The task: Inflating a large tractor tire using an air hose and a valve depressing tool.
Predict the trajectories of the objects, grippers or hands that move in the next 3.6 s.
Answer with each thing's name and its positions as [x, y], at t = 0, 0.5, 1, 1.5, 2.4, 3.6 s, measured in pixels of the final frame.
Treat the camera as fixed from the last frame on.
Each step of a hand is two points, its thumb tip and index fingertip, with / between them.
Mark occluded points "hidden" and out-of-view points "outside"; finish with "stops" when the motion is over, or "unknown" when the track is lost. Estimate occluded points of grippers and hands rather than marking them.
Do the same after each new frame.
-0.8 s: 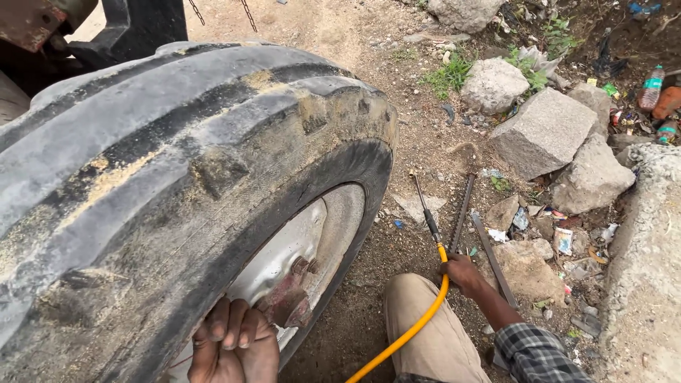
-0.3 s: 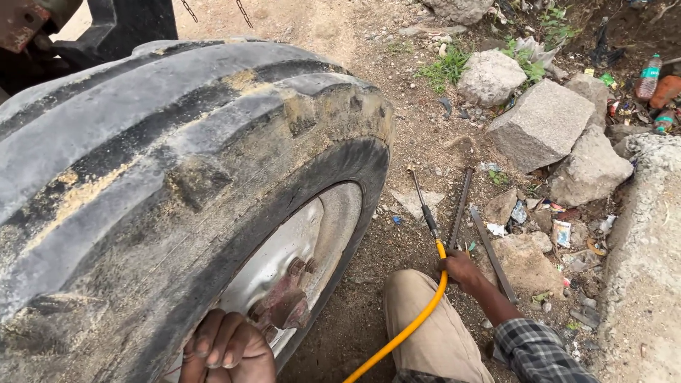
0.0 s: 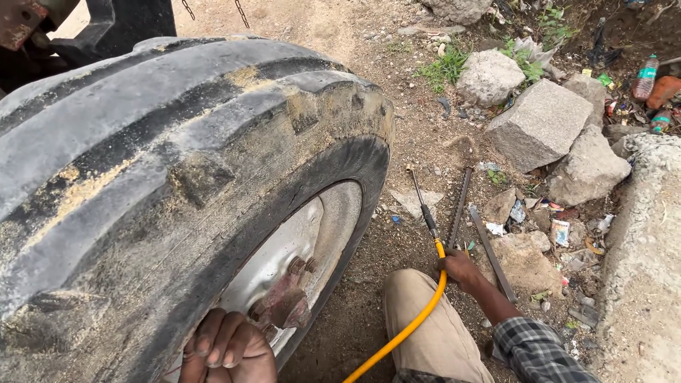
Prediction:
left hand: [189, 333]/[194, 347] [190, 331]/[193, 320] [180, 335]/[184, 311] [187, 327]/[192, 324] [199, 321]/[203, 322] [179, 337]/[188, 324]
right hand: [438, 264]/[438, 255] [436, 268]/[438, 257] [432, 259]/[447, 244] [437, 257]/[443, 251] [441, 261]/[441, 254] [432, 246]/[438, 247]

